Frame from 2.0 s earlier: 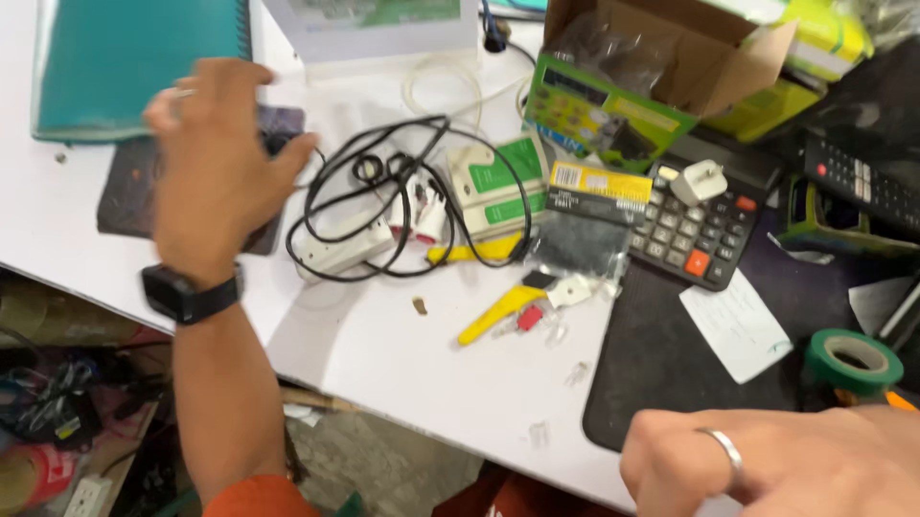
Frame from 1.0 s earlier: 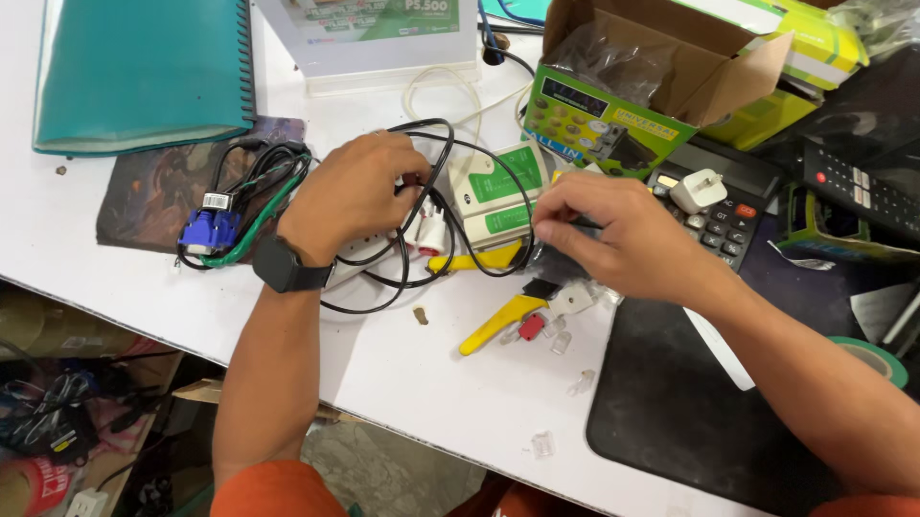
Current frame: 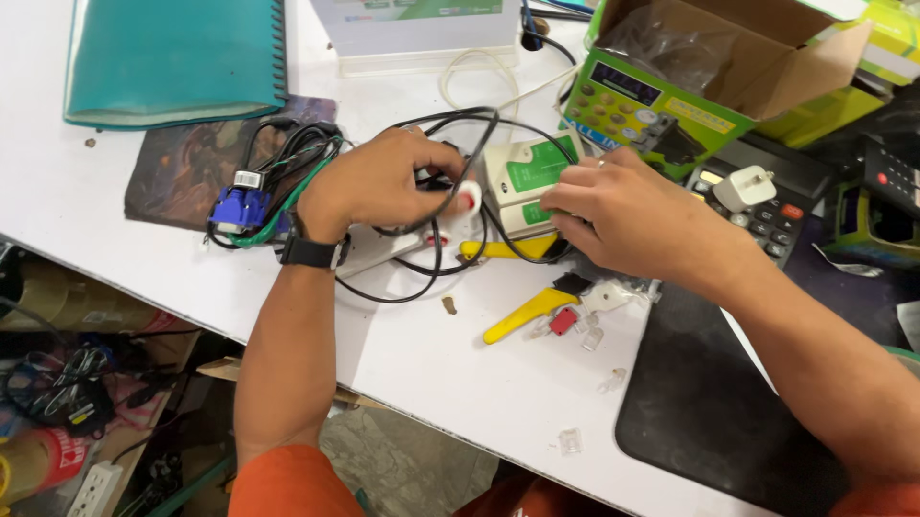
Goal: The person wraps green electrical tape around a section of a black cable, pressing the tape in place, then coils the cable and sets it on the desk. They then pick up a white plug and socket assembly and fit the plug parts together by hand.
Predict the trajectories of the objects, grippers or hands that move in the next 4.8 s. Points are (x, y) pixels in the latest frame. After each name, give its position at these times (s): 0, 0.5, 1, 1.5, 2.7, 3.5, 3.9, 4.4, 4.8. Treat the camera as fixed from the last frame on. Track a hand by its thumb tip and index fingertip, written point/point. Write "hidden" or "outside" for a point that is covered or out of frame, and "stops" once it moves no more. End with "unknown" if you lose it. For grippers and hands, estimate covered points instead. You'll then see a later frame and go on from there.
white push button with red cap: (463, 198) (467, 147) hidden hidden (538, 128) hidden hidden hidden hidden
black plastic ring nut: (439, 157) (439, 157) (439, 157) (439, 157) (439, 157) (432, 131) (428, 117) hidden hidden
black plastic ring nut: hidden hidden (408, 163) (338, 91) hidden hidden hidden hidden hidden
left hand: (466, 209)/(464, 178) (446, 140)/(459, 138) (396, 174)/(418, 144) (358, 104)/(355, 74) outside (440, 132)/(429, 125) (451, 120)/(432, 90) (472, 207)/(462, 192) (481, 265)/(475, 260)
right hand: (555, 224)/(548, 215) (482, 182)/(483, 134) (504, 209)/(493, 197) (458, 197)/(441, 180) (508, 136)/(496, 105) (482, 238)/(483, 234) (446, 234)/(460, 220) (442, 237)/(462, 220) (446, 228)/(444, 211)

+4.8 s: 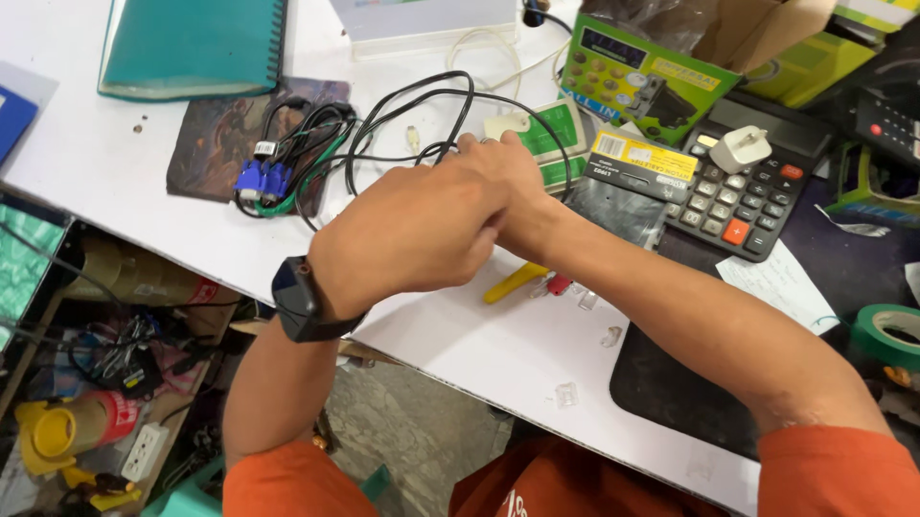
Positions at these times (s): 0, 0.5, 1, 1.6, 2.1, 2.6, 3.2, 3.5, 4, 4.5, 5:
white push button with red cap: hidden hidden hidden hidden (773, 273) (746, 277) (766, 283) (800, 288) (842, 259) (825, 283) (794, 298)
white push button with red cap: hidden (539, 179) (686, 278) (702, 263) (712, 307) (667, 319) stops
black plastic ring nut: hidden hidden hidden hidden hidden hidden hidden hidden (754, 254) (770, 269) (749, 289)
small red microswitch: (558, 284) (558, 284) (558, 284) (566, 279) (573, 274) (573, 272) (600, 270) (706, 277) hidden hidden hidden
left hand: (480, 227)/(476, 224) (515, 261)/(520, 254) (545, 426)/(568, 406) (536, 307)/(567, 283) (549, 289)/(560, 271) (536, 276)/(544, 273) (564, 282)/(556, 271) (677, 278)/(670, 266) (762, 282)/(757, 251) (773, 302)/(786, 254) (744, 308)/(770, 275)
right hand: (452, 200)/(452, 184) (543, 205)/(549, 171) (689, 298)/(679, 260) (708, 281)/(707, 243) (599, 373)/(599, 328) (769, 288)/(738, 262) (752, 294)/(769, 260) (790, 308)/(785, 270) (874, 264)/(840, 224) (828, 315)/(839, 280) (782, 320)/(809, 289)

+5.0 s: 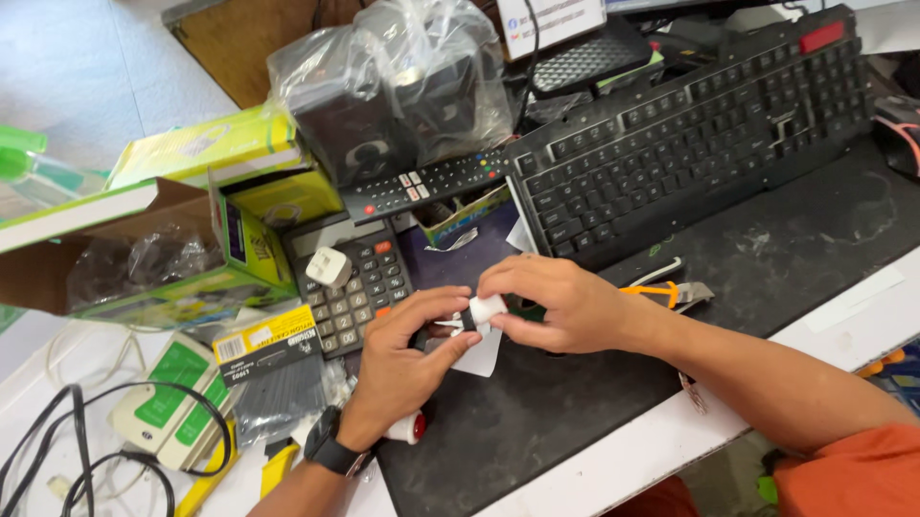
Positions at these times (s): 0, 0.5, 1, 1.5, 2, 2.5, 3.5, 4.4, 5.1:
left hand: (476, 335)/(466, 299) (472, 341)/(462, 309) (475, 346)/(466, 325) (466, 335)/(455, 305) (471, 337)/(462, 305) (472, 333)/(459, 300) (466, 327)/(451, 294) (477, 338)/(467, 307) (470, 339)/(456, 303)
right hand: (499, 325)/(486, 295) (487, 324)/(477, 293) (489, 341)/(478, 306) (487, 324)/(479, 275) (489, 318)/(475, 281) (497, 336)/(483, 270) (488, 338)/(478, 271) (501, 323)/(481, 277) (488, 337)/(470, 283)

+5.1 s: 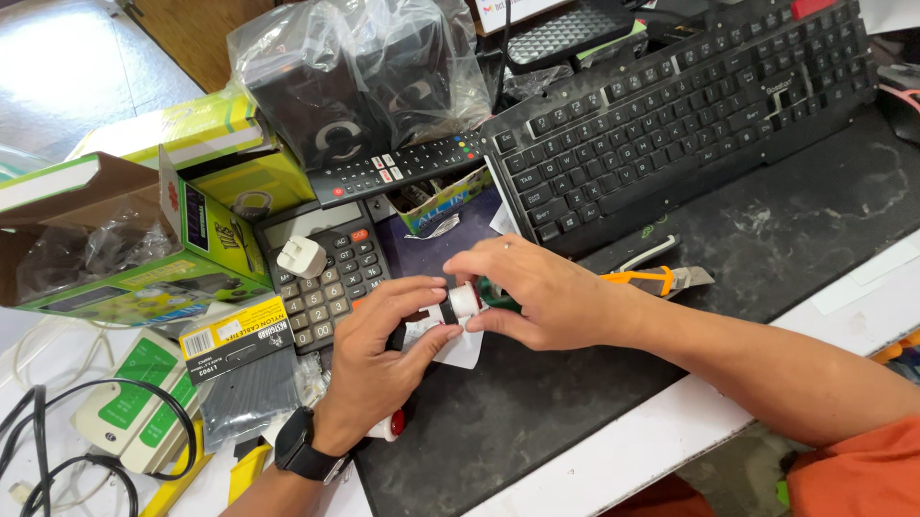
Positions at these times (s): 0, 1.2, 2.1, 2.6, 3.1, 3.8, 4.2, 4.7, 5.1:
black plastic ring nut: (448, 309) (459, 315) (456, 310) (462, 316) (459, 309) (464, 314) (466, 315) (468, 314) (471, 288)
left hand: (455, 331)/(438, 293) (461, 336)/(455, 306) (463, 333)/(450, 300) (463, 335)/(457, 305) (463, 330)/(453, 296) (467, 333)/(458, 294) (466, 335)/(459, 302) (470, 335)/(463, 302) (448, 301)/(426, 263)

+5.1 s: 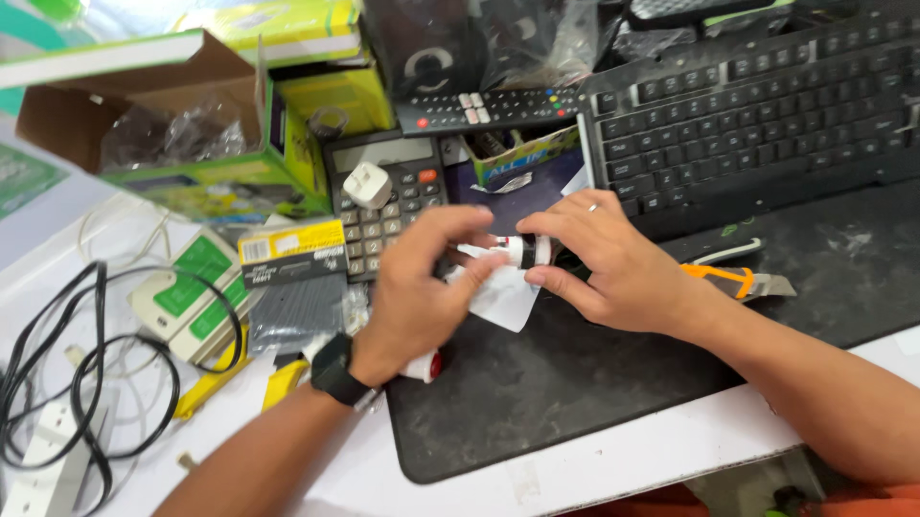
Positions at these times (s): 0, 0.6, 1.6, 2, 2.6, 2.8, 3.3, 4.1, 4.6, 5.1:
white push button with red cap: (520, 251) (518, 199) stops
white push button with red cap: (423, 366) hidden (478, 273) (507, 257) (497, 267) (498, 275) (494, 280) (505, 285) (509, 280) (513, 281)
black plastic ring nut: (529, 251) (525, 194) stops
black plastic ring nut: hidden hidden (550, 237) (539, 239) (521, 267) (520, 275) (515, 280) (522, 282) stops
left hand: (500, 261)/(486, 217) (531, 293)/(512, 212) (472, 295)/(465, 256) (514, 288)/(499, 239) (494, 288)/(499, 248) (500, 290)/(498, 255) (502, 294)/(498, 262) (508, 310)/(505, 272) (508, 303)/(509, 265) (507, 302)/(506, 267)
right hand: (530, 283)/(523, 232) (508, 308)/(508, 261) (540, 252)/(545, 217) (539, 267)/(533, 219) (523, 297)/(516, 254) (521, 303)/(511, 258) (525, 308)/(516, 264) (528, 312)/(521, 264) (525, 282)/(517, 253) (528, 317)/(524, 250)

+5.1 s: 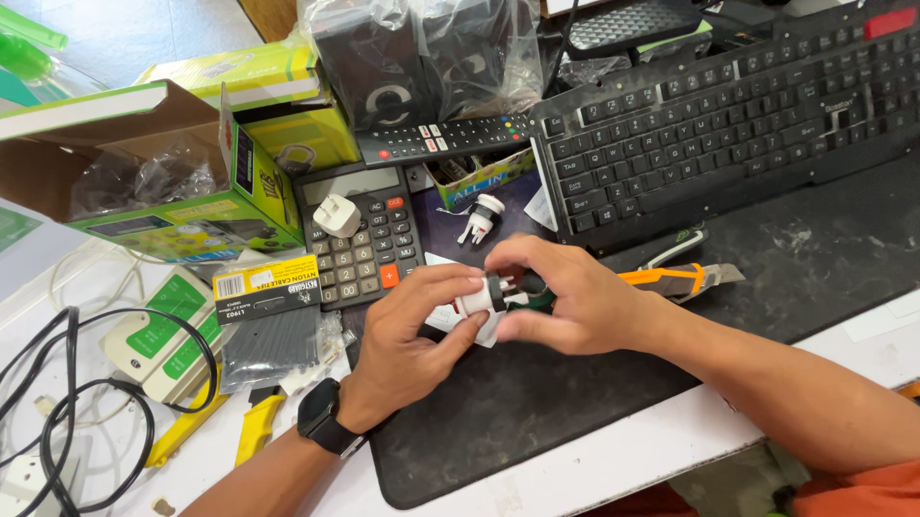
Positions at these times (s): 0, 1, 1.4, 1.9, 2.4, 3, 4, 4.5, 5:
white push button with red cap: (483, 296) (484, 300) (484, 300) (484, 300) (489, 299) (488, 295) (485, 293) (392, 245) hidden
black plastic ring nut: (496, 293) (498, 292) (496, 296) (494, 296) (496, 296) (488, 294) (480, 293) (382, 246) hidden
left hand: (482, 318)/(477, 284) (488, 324)/(481, 291) (487, 326)/(480, 290) (487, 325)/(479, 289) (488, 329)/(470, 287) (488, 328)/(463, 284) (482, 324)/(457, 280) (404, 272)/(390, 220) (402, 324)/(399, 296)
right hand: (504, 331)/(494, 266) (499, 317)/(485, 244) (501, 322)/(488, 242) (502, 305)/(482, 245) (506, 337)/(489, 256) (501, 332)/(486, 247) (504, 331)/(483, 241) (503, 293)/(491, 254) (554, 288)/(546, 280)

